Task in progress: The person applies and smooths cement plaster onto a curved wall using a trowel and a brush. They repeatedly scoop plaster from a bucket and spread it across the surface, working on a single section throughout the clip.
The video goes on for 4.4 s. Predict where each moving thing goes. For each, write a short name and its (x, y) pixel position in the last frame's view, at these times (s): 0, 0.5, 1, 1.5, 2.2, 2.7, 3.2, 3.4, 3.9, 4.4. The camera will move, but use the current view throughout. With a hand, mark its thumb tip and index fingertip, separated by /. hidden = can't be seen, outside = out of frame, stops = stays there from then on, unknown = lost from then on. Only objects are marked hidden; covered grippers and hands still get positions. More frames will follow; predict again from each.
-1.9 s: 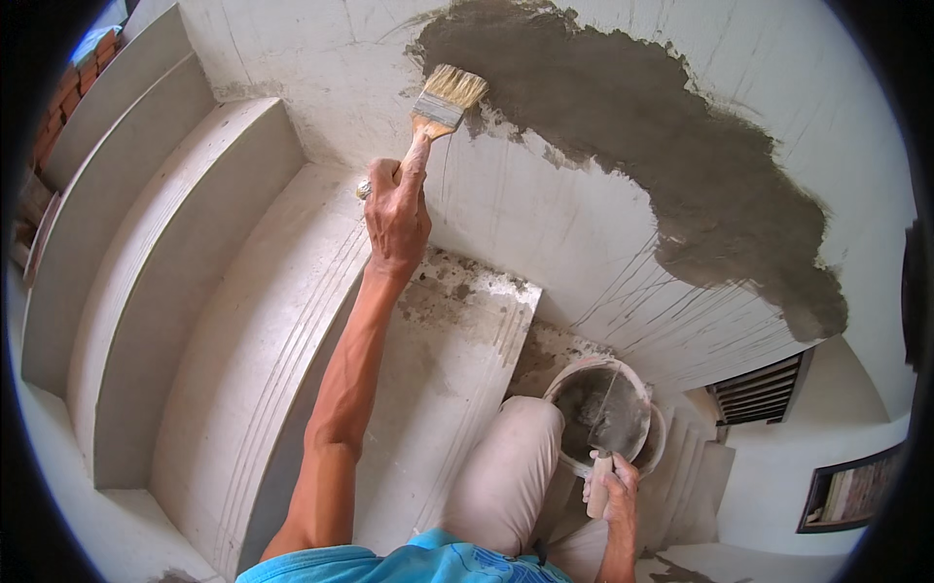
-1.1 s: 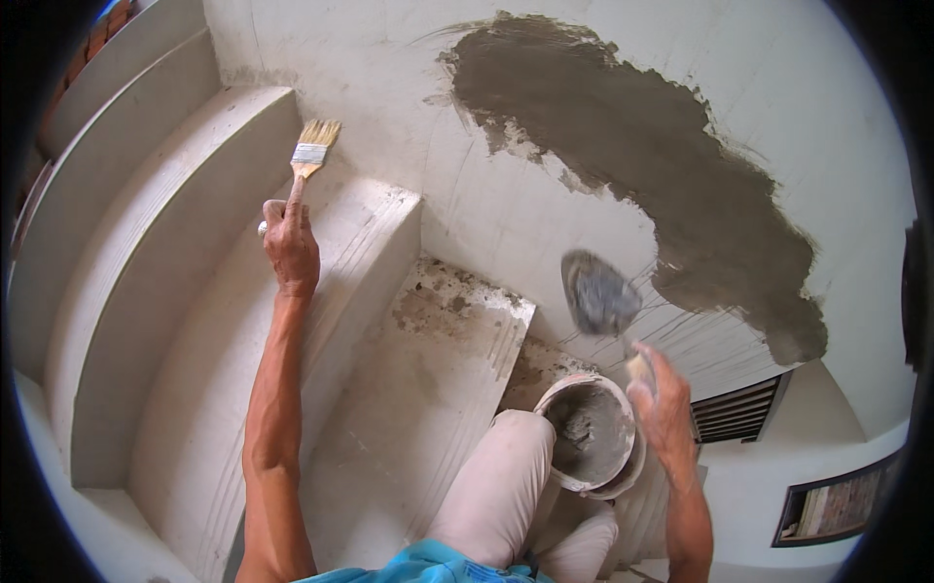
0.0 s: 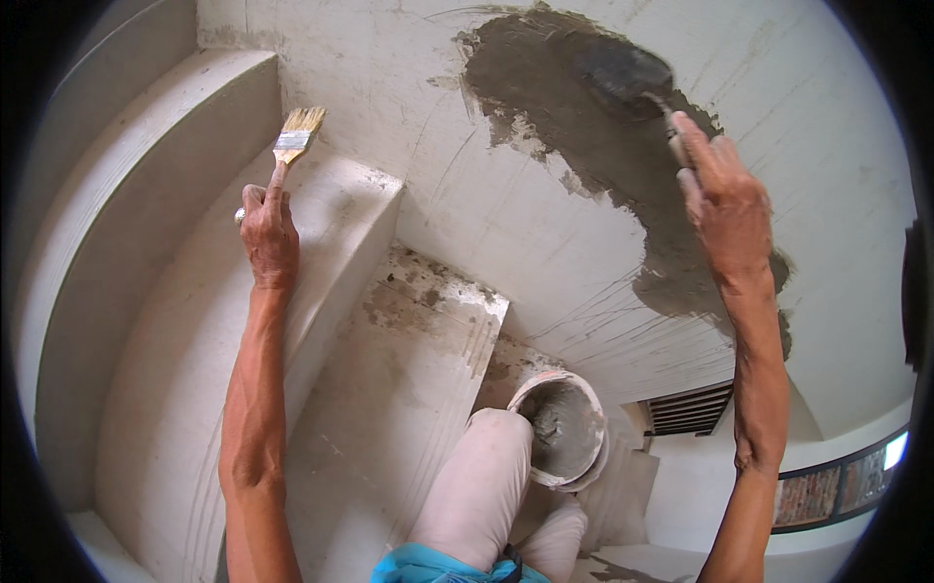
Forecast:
wooden-handled steel trowel: (651, 96) (618, 96) (567, 160) (512, 124) (550, 133) (619, 164) (612, 165) (606, 172) (620, 180) (617, 185)
right hand: (694, 175)/(682, 115) (670, 164)/(656, 113) (554, 246)/(557, 243) (481, 177)/(482, 188) (513, 188)/(518, 197) (573, 205)/(567, 211) (575, 206)/(570, 216) (565, 221)/(561, 229) (572, 216)/(567, 225) (582, 223)/(576, 232)

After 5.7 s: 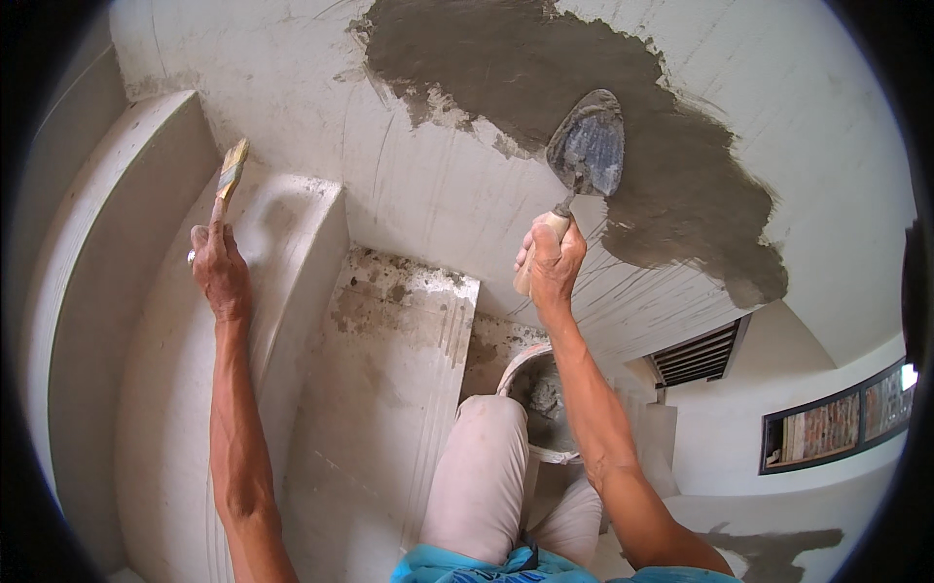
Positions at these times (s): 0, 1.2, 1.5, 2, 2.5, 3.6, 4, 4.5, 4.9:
wooden-handled steel trowel: (581, 175) (607, 187) (530, 133) (538, 139) (632, 184) (441, 75) (532, 90) (523, 64) (481, 54)
right hand: (538, 217)/(536, 225) (566, 223)/(559, 234) (507, 187)/(506, 196) (519, 197)/(520, 206) (599, 229)/(590, 233) (414, 129)/(424, 144) (500, 141)/(497, 153) (496, 120)/(497, 134) (460, 118)/(463, 133)

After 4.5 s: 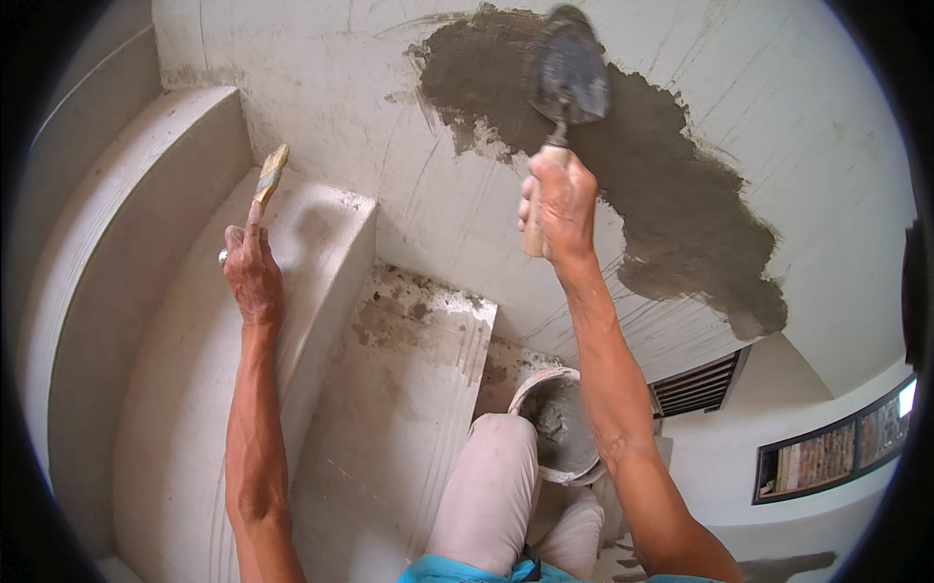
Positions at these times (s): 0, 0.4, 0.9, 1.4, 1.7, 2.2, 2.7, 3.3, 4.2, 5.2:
wooden-handled steel trowel: (565, 106) (530, 93) (580, 116) (638, 153) (521, 87) (550, 83) (589, 98) (568, 119) (610, 161) (601, 163)
right hand: (538, 157)/(535, 169) (507, 152)/(506, 166) (551, 176)/(544, 184) (600, 197)/(592, 205) (501, 142)/(501, 157) (531, 142)/(527, 155) (557, 158)/(555, 168) (537, 174)/(534, 185) (579, 208)/(574, 212) (586, 223)/(578, 227)

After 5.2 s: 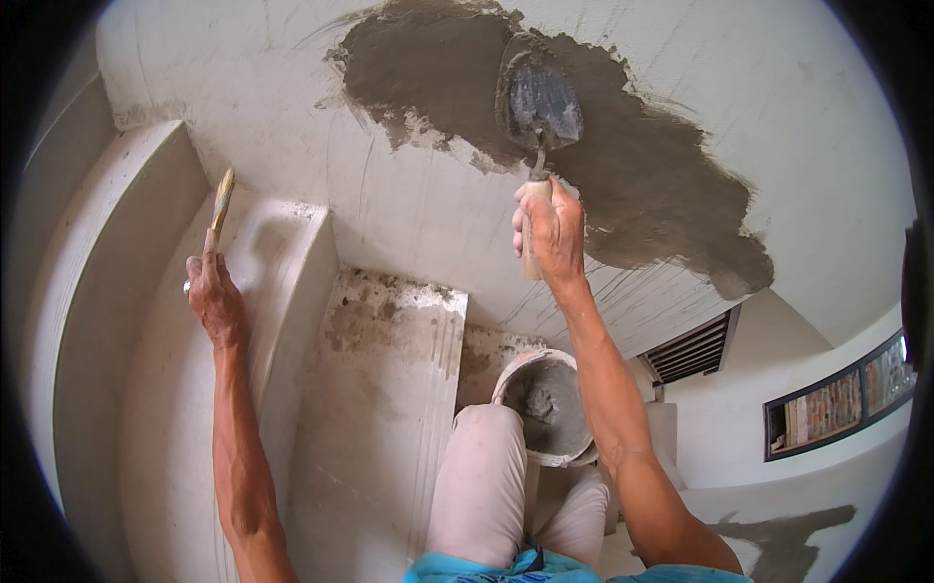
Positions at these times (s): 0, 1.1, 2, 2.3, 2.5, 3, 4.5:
wooden-handled steel trowel: (541, 134) (513, 143) (429, 101) (440, 87) (488, 102) (525, 97) (474, 77)
right hand: (534, 198)/(526, 204) (492, 208)/(490, 218) (414, 163)/(416, 173) (430, 149)/(430, 159) (457, 164)/(457, 176) (501, 155)/(496, 166) (467, 151)/(468, 166)

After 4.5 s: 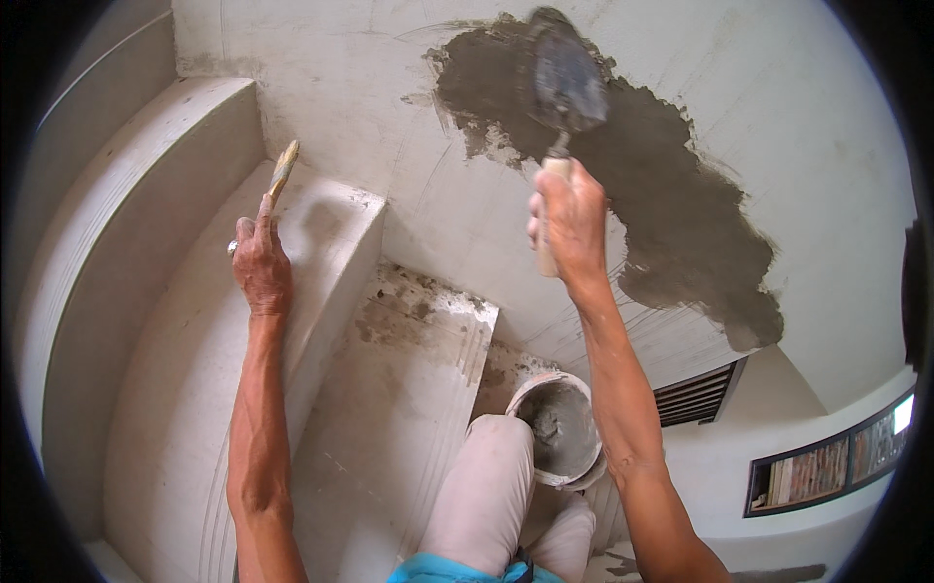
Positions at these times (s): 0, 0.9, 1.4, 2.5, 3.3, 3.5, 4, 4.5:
wooden-handled steel trowel: (565, 111) (604, 127) (471, 135) (541, 176) (485, 163) (485, 148) stops
right hand: (547, 176)/(543, 189) (576, 178)/(569, 187) (455, 193)/(461, 205) (508, 221)/(505, 231) (471, 217)/(476, 228) (473, 202)/(476, 214) stops

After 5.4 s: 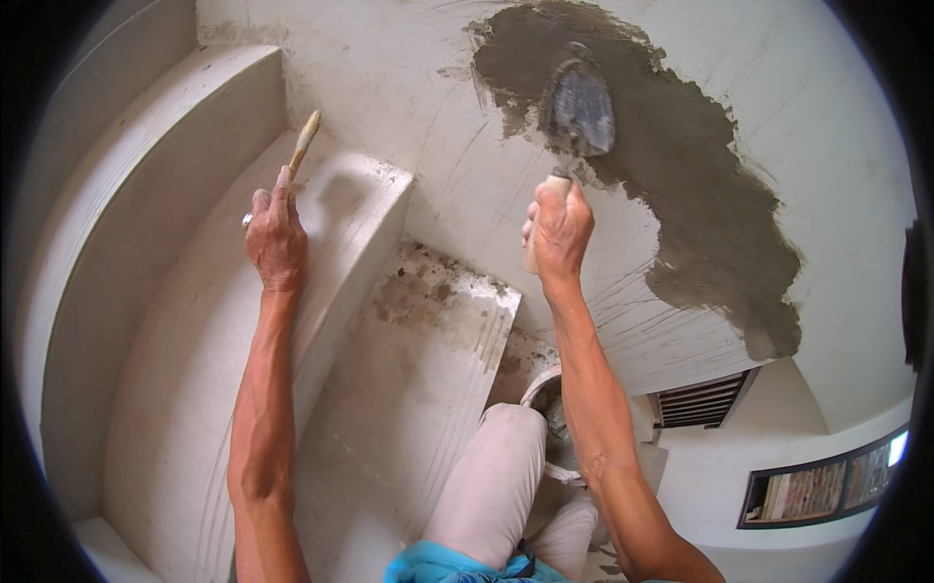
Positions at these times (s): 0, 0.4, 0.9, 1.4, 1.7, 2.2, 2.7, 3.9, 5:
wooden-handled steel trowel: (576, 143) (535, 120) (549, 138) (562, 153) (567, 169) (576, 158) (538, 149) (537, 156) (574, 139)
right hand: (542, 186)/(538, 196) (520, 174)/(521, 188) (529, 199)/(533, 210) (539, 211)/(546, 224) (549, 221)/(554, 235) (568, 213)/(570, 225) (533, 210)/(540, 220) (539, 213)/(535, 224) (557, 200)/(560, 210)

